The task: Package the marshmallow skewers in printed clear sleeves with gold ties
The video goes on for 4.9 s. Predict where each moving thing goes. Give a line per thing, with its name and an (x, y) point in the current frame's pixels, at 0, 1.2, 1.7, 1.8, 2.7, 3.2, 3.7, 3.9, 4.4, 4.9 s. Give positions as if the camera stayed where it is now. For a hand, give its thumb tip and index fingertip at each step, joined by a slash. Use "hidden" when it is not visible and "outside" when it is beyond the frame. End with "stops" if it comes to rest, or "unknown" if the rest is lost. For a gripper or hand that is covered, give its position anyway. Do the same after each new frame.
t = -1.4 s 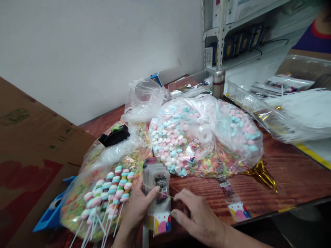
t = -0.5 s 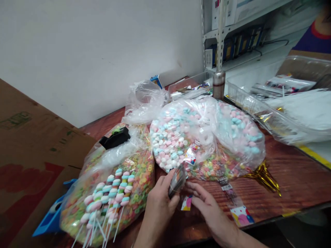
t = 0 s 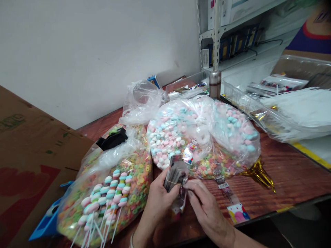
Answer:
stack of printed clear sleeves: (177, 182) (174, 178) (177, 188) (179, 191) (181, 188) (174, 190) stops
printed clear sleeve: (230, 198) (230, 198) (230, 198) (230, 198) (230, 204) (224, 201) (221, 198) (220, 192) (197, 170) (189, 183)
left hand: (178, 183)/(179, 168) (175, 194)/(168, 164) (175, 195)/(177, 177) (176, 198)/(177, 178) (176, 202)/(164, 180) (187, 209)/(187, 196) (203, 193)/(202, 185) (205, 188)/(196, 173) (199, 172)/(201, 171) (188, 181)/(191, 181)
right hand: (192, 196)/(183, 190) (184, 192)/(181, 196) (189, 209)/(184, 213) (193, 215)/(191, 220) (231, 193)/(227, 190) (225, 179)/(228, 182) (217, 179)/(218, 183) (221, 178)/(225, 184) (211, 172)/(206, 163) (200, 185)/(199, 187)

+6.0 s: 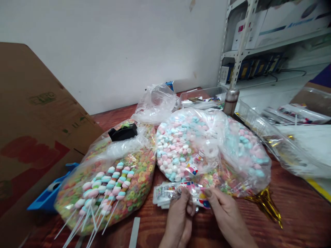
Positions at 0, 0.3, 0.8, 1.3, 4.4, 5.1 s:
printed clear sleeve: (192, 194) (187, 191) (189, 199) outside (189, 174) (198, 179)
left hand: (186, 186)/(187, 199) (177, 186)/(181, 193) (189, 195)/(187, 198) outside (196, 171)/(196, 173) (200, 174)/(205, 176)
right hand: (207, 192)/(208, 207) (209, 203)/(202, 188) (203, 209)/(197, 205) (119, 217)/(120, 219) unknown

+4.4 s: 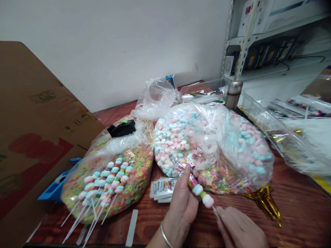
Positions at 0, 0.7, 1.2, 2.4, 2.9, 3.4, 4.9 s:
printed clear sleeve: (184, 171) (192, 176) (185, 170) (186, 163) (188, 164) (190, 163) (189, 172)
marshmallow skewer: hidden (200, 186) (197, 185) (201, 185) (200, 184) (197, 176) (192, 176)
left hand: (190, 168)/(191, 170) (194, 171)/(200, 173) (187, 164)/(190, 166) (191, 162)/(195, 166) (188, 162)/(193, 165) (192, 165)/(199, 169) (187, 160)/(191, 159)

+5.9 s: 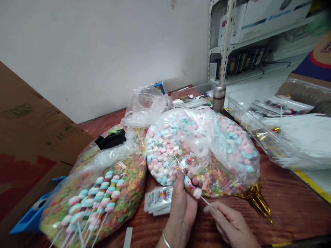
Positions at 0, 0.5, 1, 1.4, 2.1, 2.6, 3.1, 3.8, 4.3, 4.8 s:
printed clear sleeve: (185, 178) (185, 177) (188, 177) (190, 173) (204, 185) (194, 178) (200, 179) (194, 176) (200, 171) (221, 175)
marshmallow skewer: (188, 183) (187, 180) (188, 177) (190, 173) (204, 185) (194, 178) (200, 179) (194, 176) (200, 171) (221, 175)
gold twist tie: hidden hidden hidden hidden hidden hidden hidden hidden (239, 180) (213, 187)
left hand: (183, 170)/(188, 172) (184, 170)/(189, 172) (192, 175)/(198, 179) (204, 183)/(209, 184) (218, 203)/(222, 199) (203, 189)/(200, 185) (202, 189)/(203, 199) (197, 187)/(198, 191) (196, 180)/(198, 185) (207, 185)/(212, 181)
right hand: (210, 207)/(206, 217) (207, 208)/(205, 218) (204, 202)/(203, 207) (208, 194)/(203, 195) (220, 204)/(210, 209) (264, 204)/(258, 202) (241, 183)/(239, 185) (244, 184)/(233, 182) (244, 183)/(240, 185) (216, 188)/(218, 199)

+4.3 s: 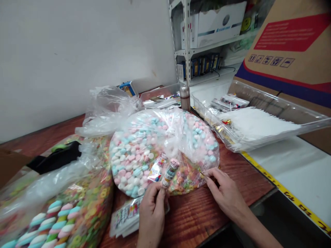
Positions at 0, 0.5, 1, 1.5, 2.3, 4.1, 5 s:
printed clear sleeve: (169, 176) (187, 174) (183, 172) (182, 171) (181, 172) hidden hidden
printed clear sleeve: (158, 167) (158, 167) (158, 167) (158, 167) (158, 167) (154, 198) (164, 211)
marshmallow skewer: (169, 176) (187, 174) (183, 172) (182, 171) (181, 172) hidden hidden
gold twist tie: (203, 175) (181, 189) (179, 186) (178, 185) (177, 183) hidden hidden
left hand: (165, 187)/(167, 191) (176, 189)/(181, 183) (179, 183)/(180, 183) (176, 183)/(179, 182) (176, 187)/(182, 182) outside/(166, 216) (157, 202)/(159, 205)
right hand: (207, 177)/(205, 180) (183, 190)/(187, 200) (181, 189)/(184, 193) (180, 184)/(180, 193) (179, 184)/(179, 192) (161, 195)/(164, 196) (188, 203)/(187, 218)

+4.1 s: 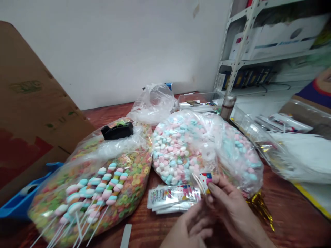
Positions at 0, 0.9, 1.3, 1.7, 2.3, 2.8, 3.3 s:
printed clear sleeve: (203, 185) (210, 199) (201, 195) (202, 197) (204, 197) (196, 196) (192, 195)
left hand: (213, 235)/(207, 206) (202, 189)/(201, 194) (197, 190)/(196, 197) (196, 191)/(193, 184) (201, 193)/(201, 189) (197, 190)/(196, 195) (188, 187)/(188, 193)
right hand: (211, 184)/(210, 187) (239, 202)/(231, 217) (233, 216)/(225, 201) (225, 209)/(222, 199) (218, 208)/(210, 202) (207, 209)/(204, 204) (206, 221)/(205, 203)

